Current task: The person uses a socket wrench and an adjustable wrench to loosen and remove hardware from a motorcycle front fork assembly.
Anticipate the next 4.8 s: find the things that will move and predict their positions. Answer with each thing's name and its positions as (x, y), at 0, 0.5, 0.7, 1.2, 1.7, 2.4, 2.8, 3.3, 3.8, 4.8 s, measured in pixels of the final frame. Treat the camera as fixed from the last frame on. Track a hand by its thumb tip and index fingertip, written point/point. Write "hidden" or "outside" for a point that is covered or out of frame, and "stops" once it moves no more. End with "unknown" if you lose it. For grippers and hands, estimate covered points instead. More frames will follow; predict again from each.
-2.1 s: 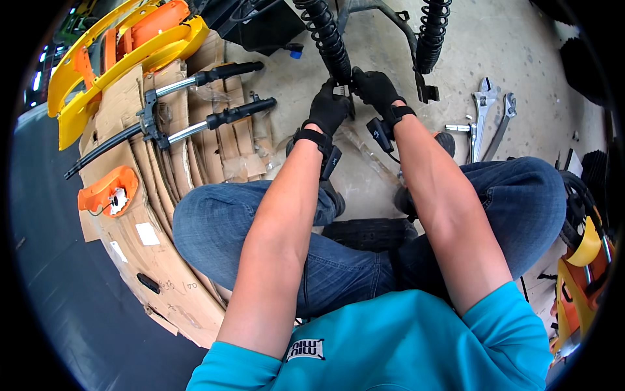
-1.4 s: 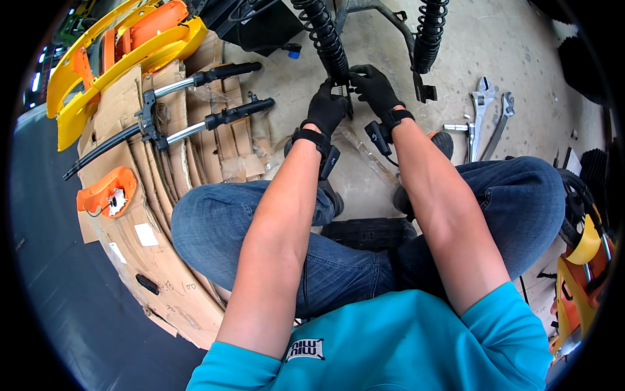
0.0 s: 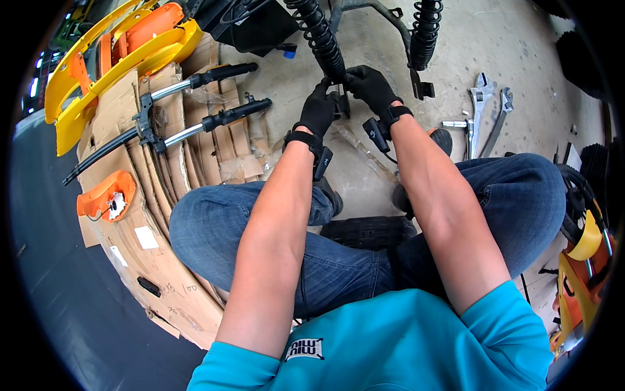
left hand: (334, 96)/(332, 79) (338, 94)/(331, 79) (346, 97)/(333, 77) (350, 98)/(337, 78) (344, 96)/(338, 78) (324, 130)/(318, 125) (350, 121)/(346, 116) (343, 102)/(341, 90) (267, 78)/(274, 62) (336, 71)/(333, 52)
right hand: (346, 77)/(345, 78) (347, 73)/(345, 76) (347, 76)/(345, 75) (350, 77)/(350, 77) (350, 73)/(352, 80) (433, 100)/(435, 100) (552, 45)/(548, 46) (502, 160)/(495, 159) (460, 204)/(461, 205) (467, 171)/(473, 170)

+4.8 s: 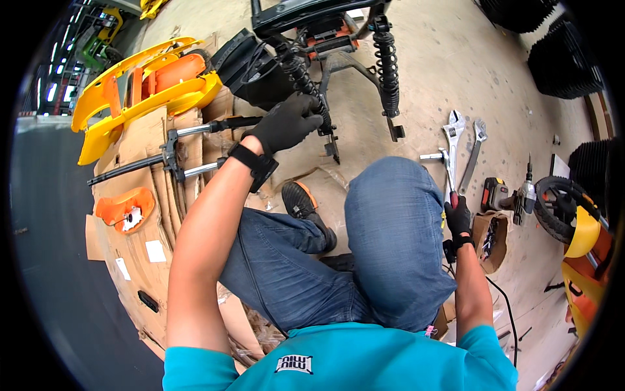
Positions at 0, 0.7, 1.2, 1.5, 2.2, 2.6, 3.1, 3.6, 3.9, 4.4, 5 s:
red-handled ratchet socket wrench: (451, 186) hidden (311, 189) (295, 160) (258, 132) (258, 129) (248, 122) (235, 119) (232, 118) (233, 111) (272, 129)
left hand: (319, 121)/(317, 106) (276, 70)/(276, 59) (269, 60)/(261, 46) (279, 67)/(275, 62) (241, 82)/(255, 86) (248, 90)/(255, 93) (246, 92)/(253, 93) (243, 84)/(254, 89) (246, 81)/(251, 86) (242, 76)/(249, 83) (268, 95)/(258, 95)
right hand: (449, 202)/(456, 201) (607, 221)/(595, 146) (314, 223)/(322, 214) (297, 185)/(306, 184) (245, 153)/(251, 153) (247, 151)/(252, 150) (225, 149)/(238, 155) (227, 147)/(235, 159) (228, 156)/(232, 160) (232, 164)/(235, 163) (268, 190)/(280, 164)

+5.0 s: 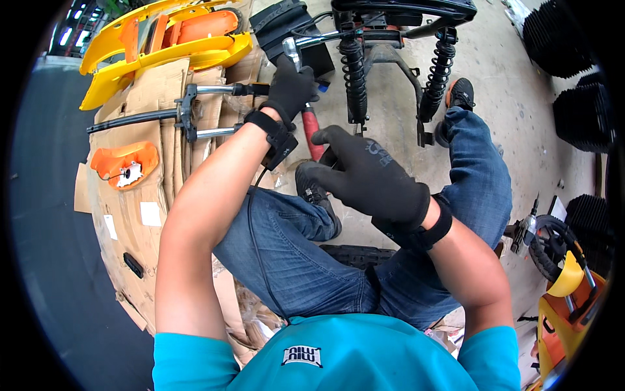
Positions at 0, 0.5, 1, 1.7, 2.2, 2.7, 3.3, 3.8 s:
red-handled ratchet socket wrench: (306, 106) (283, 102) (258, 101) (298, 102) (308, 98) (318, 95) (307, 98) (304, 100)
dark-handled adjustable wrench: (495, 166) (495, 166) (495, 166) (504, 174) (604, 225) (501, 140) (393, 141) (393, 119)
left hand: (310, 70)/(299, 67) (285, 51)/(293, 59) (265, 61)/(275, 65) (294, 79)/(305, 68) (308, 54)/(310, 58) (314, 57)/(319, 58) (304, 60)/(306, 61) (308, 56)/(309, 61)
right hand: (310, 174)/(322, 147) (535, 116)/(522, 105) (449, 203)/(457, 206) (476, 199)/(482, 199) (586, 218)/(585, 183) (477, 153)/(474, 105) (389, 105)/(386, 111) (382, 98)/(384, 90)

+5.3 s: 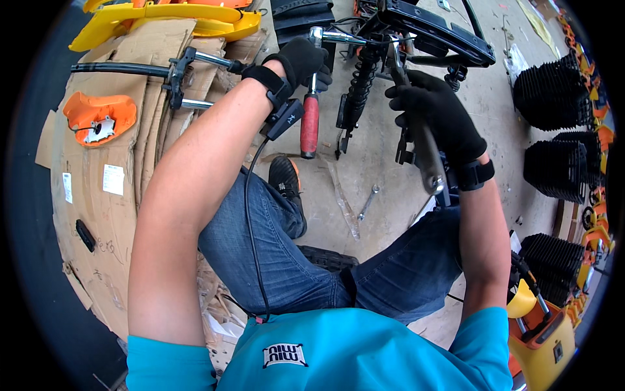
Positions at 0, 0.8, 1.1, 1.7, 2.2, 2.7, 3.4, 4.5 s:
red-handled ratchet socket wrench: (311, 94) (311, 92) (315, 77) (318, 76) (315, 97) (308, 92) (305, 50) (308, 94)
dark-handled adjustable wrench: (416, 117) (416, 116) (428, 107) (426, 108) (427, 110) (426, 107) (424, 108) (423, 112)
left hand: (325, 52)/(329, 62) (327, 46)/(327, 54) (320, 60)/(329, 53) (334, 66)/(335, 59) (331, 80)/(328, 80) (327, 77)/(320, 79) (311, 55)/(318, 52) (324, 73)/(320, 74)
right hand: (399, 91)/(393, 85) (404, 90)/(391, 88) (417, 85)/(403, 80) (415, 81)/(401, 80) (413, 89)/(400, 88) (410, 80)/(399, 80) (411, 84)/(398, 83) (408, 87)/(395, 86)

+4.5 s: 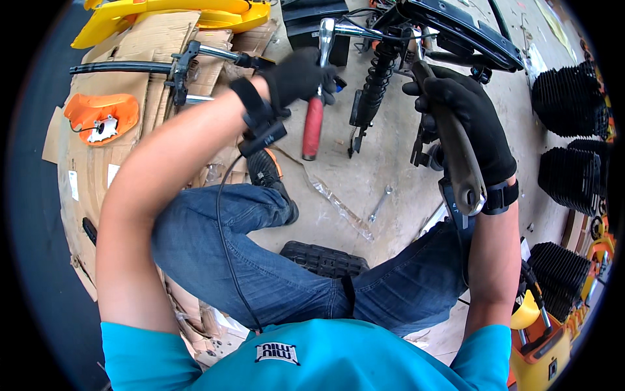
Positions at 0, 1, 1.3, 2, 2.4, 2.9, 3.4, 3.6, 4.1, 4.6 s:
red-handled ratchet socket wrench: (318, 92) (328, 84) (325, 80) (330, 74) (322, 85) (298, 85) (285, 47) (284, 49) (328, 85) (296, 67)
dark-handled adjustable wrench: (445, 122) (446, 127) (446, 128) (446, 128) (447, 135) (453, 137) (434, 135) (457, 126) stops
left hand: (336, 70)/(331, 71) (337, 72)/(334, 69) (338, 71)/(334, 67) (339, 69)/(333, 62) (334, 71)/(334, 71) (308, 72)/(319, 69) (314, 41)/(328, 33) (311, 50)/(325, 38) (341, 71)/(337, 68) (324, 53)/(332, 55)
right hand: (430, 92)/(415, 90) (430, 88)/(414, 89) (436, 86)/(416, 86) (434, 89)/(416, 83) (440, 105)/(424, 91) (438, 109)/(423, 96) (428, 100)/(416, 90) (438, 90)/(423, 84) (451, 79)/(431, 80) (445, 76)/(425, 80)

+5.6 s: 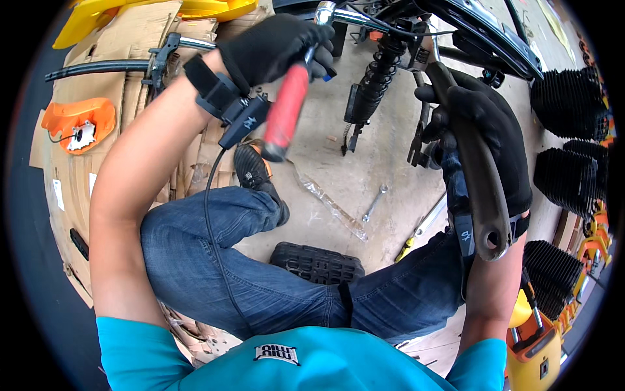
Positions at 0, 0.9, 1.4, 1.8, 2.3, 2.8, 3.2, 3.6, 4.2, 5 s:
red-handled ratchet socket wrench: (301, 72) (313, 83) (317, 87) (303, 84) (320, 80) (323, 75) (322, 93) (326, 77) (305, 71) (324, 80)
left hand: (332, 40)/(335, 51) (342, 34)/(340, 53) (332, 56)/(332, 60) (336, 36)/(334, 52) (334, 51)/(334, 57) (340, 54)/(339, 53) (340, 49)/(336, 65) (337, 55)/(335, 57) (332, 32)/(331, 53) (339, 54)/(337, 60)
right hand: (459, 98)/(440, 84) (468, 89)/(449, 76) (470, 91)/(448, 78) (460, 103)/(447, 77) (468, 104)/(446, 82) (469, 98)/(448, 79) (470, 95)/(448, 81) (466, 98)/(448, 79) (467, 94)/(446, 81) (463, 102)/(446, 80)

